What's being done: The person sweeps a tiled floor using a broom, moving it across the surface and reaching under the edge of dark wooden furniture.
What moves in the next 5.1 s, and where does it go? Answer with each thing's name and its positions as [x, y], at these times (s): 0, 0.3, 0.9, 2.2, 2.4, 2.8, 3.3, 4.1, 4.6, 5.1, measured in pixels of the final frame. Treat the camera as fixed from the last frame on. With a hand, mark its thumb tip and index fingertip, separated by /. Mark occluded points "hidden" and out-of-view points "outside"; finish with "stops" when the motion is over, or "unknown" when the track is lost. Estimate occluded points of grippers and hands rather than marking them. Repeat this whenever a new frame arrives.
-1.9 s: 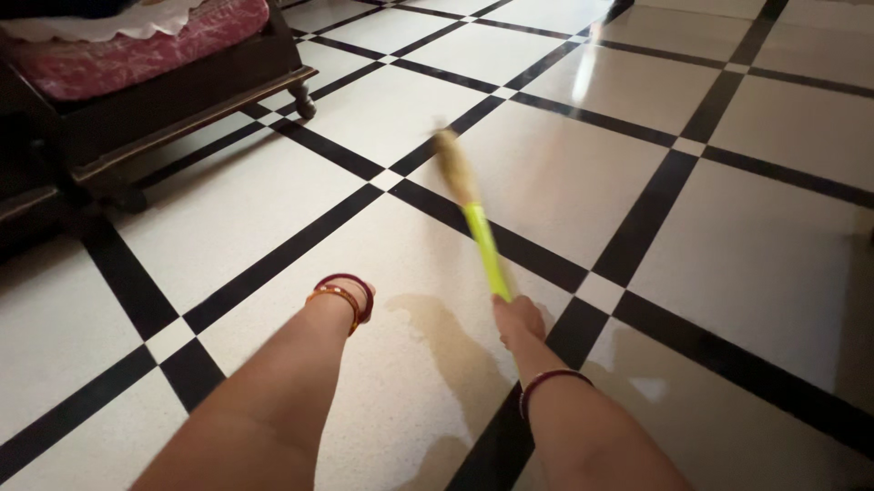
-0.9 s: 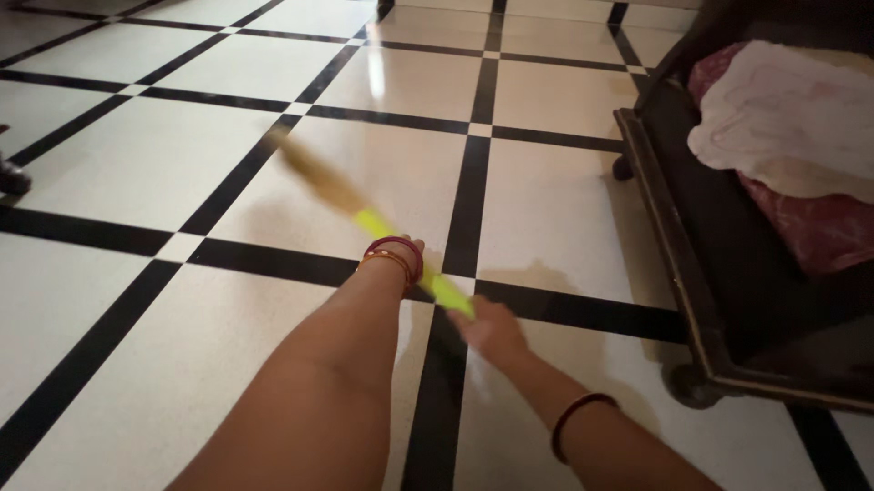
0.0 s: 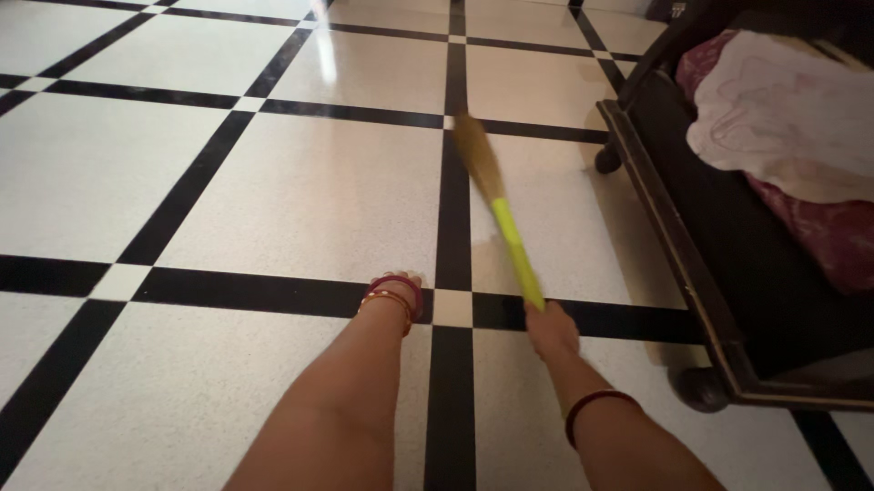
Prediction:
grass broom with lime-green handle: [513, 239] [554, 259] [411, 240] [285, 242] [266, 248] [338, 215] [404, 213] [336, 154] [354, 218] [338, 272]
left hand: [405, 323]/[410, 294] [438, 351]/[438, 311] [441, 310]/[435, 283] [262, 354]/[268, 342] [267, 354]/[273, 343] [254, 360]/[257, 350] [256, 343]/[257, 335] [384, 201]/[370, 208] [325, 258]/[304, 252] [310, 304]/[298, 297]
right hand: [528, 302]/[539, 317] [555, 316]/[564, 343] [474, 295]/[488, 310] [354, 287]/[376, 287] [337, 290]/[359, 290] [379, 265]/[395, 274] [421, 263]/[431, 284] [382, 247]/[381, 268] [470, 317]/[479, 309] [477, 322]/[487, 318]

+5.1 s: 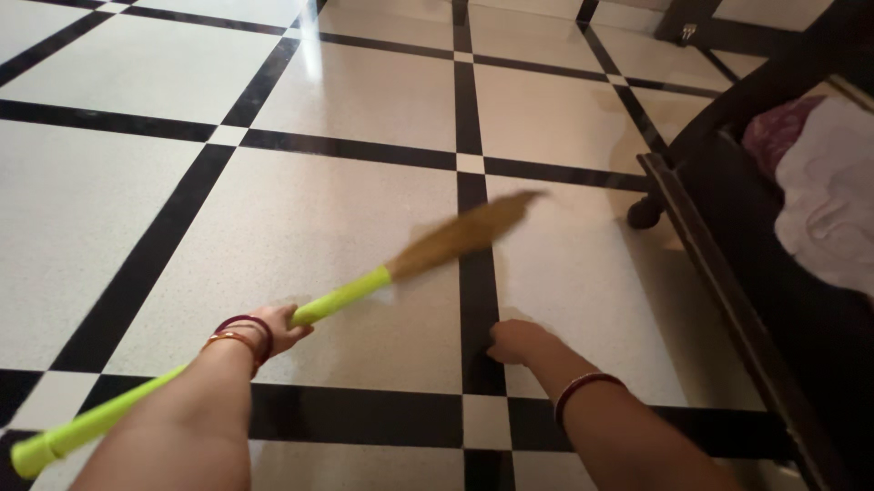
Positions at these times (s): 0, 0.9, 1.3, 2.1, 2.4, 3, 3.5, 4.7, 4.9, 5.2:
grass broom with lime-green handle: [344, 295] [400, 255] [365, 228] [309, 171] [312, 249] [482, 207] [378, 203] [415, 195] [347, 206] [208, 327]
left hand: [314, 329]/[300, 320] [396, 283]/[380, 284] [352, 256]/[332, 251] [363, 223]/[356, 226] [360, 272]/[354, 280] [322, 294]/[306, 293] [279, 295]/[271, 293] [238, 316]/[227, 317] [226, 317]/[215, 318] [158, 342]/[145, 345]
right hand: [491, 353]/[500, 349] [473, 342]/[483, 337] [441, 311]/[451, 306] [359, 261]/[356, 236] [372, 281]/[387, 276] [478, 244]/[489, 264] [408, 242]/[431, 240] [426, 234]/[443, 249] [385, 251]/[408, 241] [307, 309]/[312, 285]

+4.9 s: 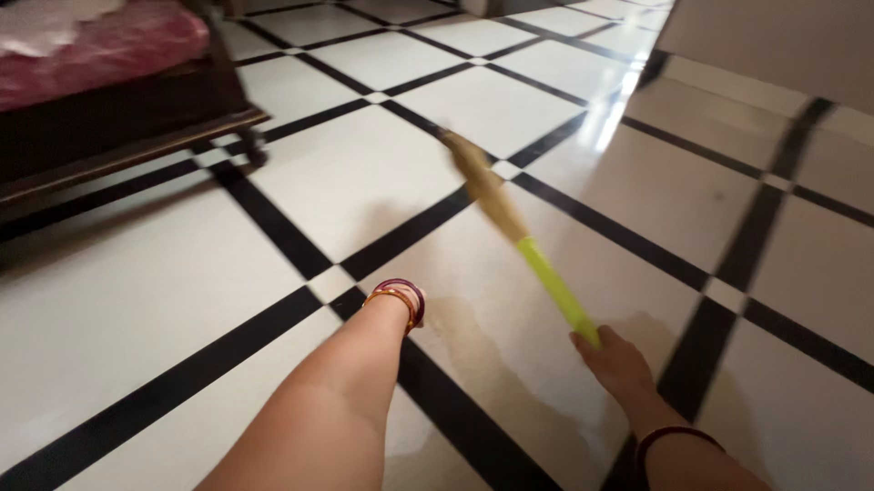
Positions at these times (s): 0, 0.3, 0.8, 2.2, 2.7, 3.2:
grass broom with lime-green handle: [549, 277] [401, 328] [412, 270] [230, 332] [250, 305] [11, 478]
left hand: [415, 326]/[407, 323] [368, 321]/[359, 319] [316, 352]/[304, 351] [135, 407]/[131, 387] [127, 422]/[114, 391] [82, 429]/[56, 412]
right hand: [570, 335]/[598, 335] [477, 353]/[489, 334] [426, 304]/[444, 306] [292, 341]/[302, 322] [304, 330]/[326, 316] [121, 447]/[150, 407]

